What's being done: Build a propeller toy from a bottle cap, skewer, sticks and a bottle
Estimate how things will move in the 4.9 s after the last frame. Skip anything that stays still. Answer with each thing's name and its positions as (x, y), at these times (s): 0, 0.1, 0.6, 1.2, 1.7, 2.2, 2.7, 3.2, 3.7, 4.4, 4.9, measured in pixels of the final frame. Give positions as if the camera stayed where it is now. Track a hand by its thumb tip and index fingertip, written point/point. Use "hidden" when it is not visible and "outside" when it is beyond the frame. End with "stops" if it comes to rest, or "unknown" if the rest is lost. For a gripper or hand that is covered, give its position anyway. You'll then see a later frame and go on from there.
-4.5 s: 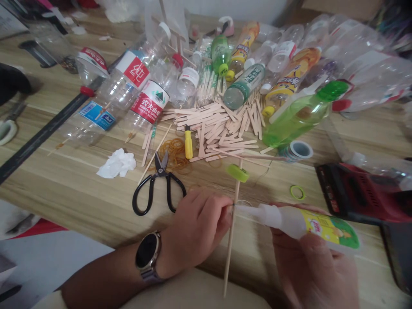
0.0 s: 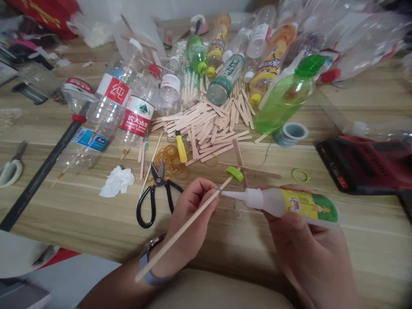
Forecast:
white glue bottle with yellow label: (288, 204) (287, 203) (287, 203) (272, 196) (270, 197) (267, 198) (267, 204) (318, 215) (319, 221) (302, 182) (303, 185)
skewer with green cap and stick propeller: (207, 203) (207, 203) (211, 205) (212, 206) (216, 210) (217, 211) (218, 211) (211, 203) (215, 207) (234, 214) (251, 221)
thin string: (235, 209) (235, 209) (234, 209) (234, 209) (234, 210) (234, 210) (232, 202) (244, 198) (245, 201) hidden hidden
left hand: (217, 190)/(215, 199) (217, 190)/(215, 199) (219, 190)/(216, 202) (218, 188)/(215, 202) (223, 191)/(219, 206) (225, 194)/(221, 208) (223, 194)/(222, 207) (217, 189)/(215, 201) (213, 191)/(214, 199) (226, 200)/(231, 207) (255, 220)/(251, 228)
right hand: (278, 208)/(281, 193) (275, 207)/(278, 193) (281, 206)/(278, 192) (285, 193)/(274, 190) (281, 194)/(272, 189) (280, 195)/(269, 192) (285, 202)/(268, 196) (349, 218)/(306, 193) (323, 235)/(303, 203) (287, 190)/(290, 174) (286, 197)/(297, 171)

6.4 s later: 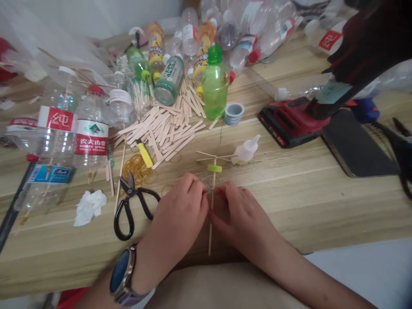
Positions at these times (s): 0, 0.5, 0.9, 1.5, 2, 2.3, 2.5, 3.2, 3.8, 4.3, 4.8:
skewer with green cap and stick propeller: (212, 197) (210, 202) (210, 198) (203, 198) (204, 199) (201, 203) stops
thin string: (211, 189) (212, 186) (209, 190) (209, 188) (207, 185) (204, 184) (204, 185) (201, 190) stops
left hand: (200, 193)/(204, 198) (205, 194)/(207, 201) (200, 194)/(201, 199) (204, 187)/(198, 200) (201, 188)/(208, 198) (207, 197)/(207, 203) (201, 192)/(203, 201) (191, 192)/(198, 195) (192, 194)/(199, 183) (191, 193)/(191, 204) (191, 202)/(186, 216)
right hand: (217, 205)/(214, 199) (213, 193)/(210, 199) (218, 192)/(213, 194) (222, 193)/(219, 195) (208, 196)/(201, 200) (208, 190)/(200, 191) (208, 188)/(202, 190) (211, 186)/(204, 190) (220, 191)/(213, 203) (205, 190)/(207, 204) (205, 201)/(204, 208)

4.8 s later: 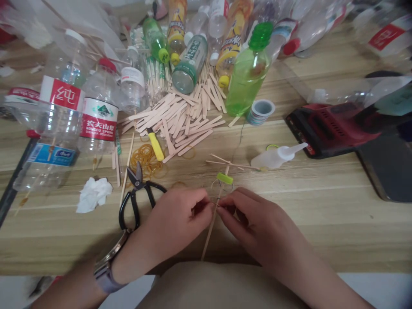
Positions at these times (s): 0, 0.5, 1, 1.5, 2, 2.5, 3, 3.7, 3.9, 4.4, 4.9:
thin string: (217, 196) (219, 196) (219, 196) (218, 194) (219, 193) (222, 194) (223, 194) (226, 194) stops
left hand: (205, 205)/(200, 220) (212, 205)/(210, 221) (212, 201)/(208, 219) (216, 198)/(212, 222) (216, 195)/(206, 219) (216, 198)/(214, 216) (218, 199)/(214, 218) (212, 203)/(215, 210) (208, 200)/(208, 209) (209, 203)/(208, 212) (204, 195)/(204, 201)
right hand: (223, 207)/(220, 214) (229, 204)/(218, 212) (224, 201)/(218, 207) (239, 215)/(219, 214) (226, 199)/(220, 206) (231, 199)/(227, 210) (231, 199)/(227, 208) (245, 188)/(242, 193) (246, 188)/(245, 195) (249, 190)/(246, 196) (254, 199)/(252, 206)

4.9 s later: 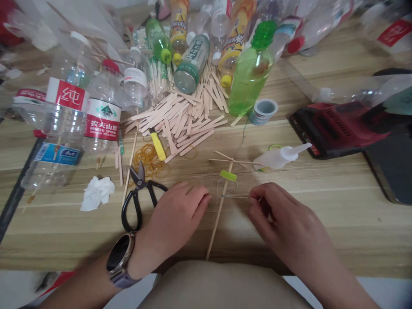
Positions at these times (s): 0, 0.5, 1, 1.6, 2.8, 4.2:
skewer with green cap and stick propeller: (221, 205) (218, 208) (220, 206) (220, 211) (222, 222) (233, 207)
thin string: (227, 196) (224, 201) (221, 197) (222, 198) (219, 200) (234, 182)
left hand: (206, 195)/(205, 201) (204, 194)/(205, 201) (205, 196)/(211, 201) (211, 194)/(213, 205) (234, 227)/(217, 235) (220, 191)/(216, 198)
right hand: (256, 200)/(254, 207) (245, 217)/(245, 228) (242, 217)/(238, 226) (245, 224)/(241, 230) (246, 226)/(238, 235) (242, 210)/(250, 209)

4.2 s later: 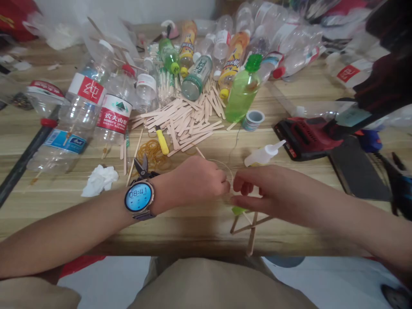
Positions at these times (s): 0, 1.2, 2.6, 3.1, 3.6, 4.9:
skewer with green cap and stick propeller: (227, 194) (237, 195) (234, 197) (233, 198) (233, 198) (227, 195)
thin string: (229, 173) (239, 197) (227, 198) (227, 197) (228, 196) (205, 164)
left hand: (216, 180)/(213, 187) (215, 161)/(210, 150) (217, 201)/(223, 209) (215, 201)/(223, 207) (213, 198)/(222, 204) (226, 193)/(228, 199)
right hand: (234, 196)/(241, 196) (247, 203)/(254, 212) (245, 192)/(253, 203) (243, 192)/(247, 202) (242, 193)/(242, 202) (239, 196)/(231, 207)

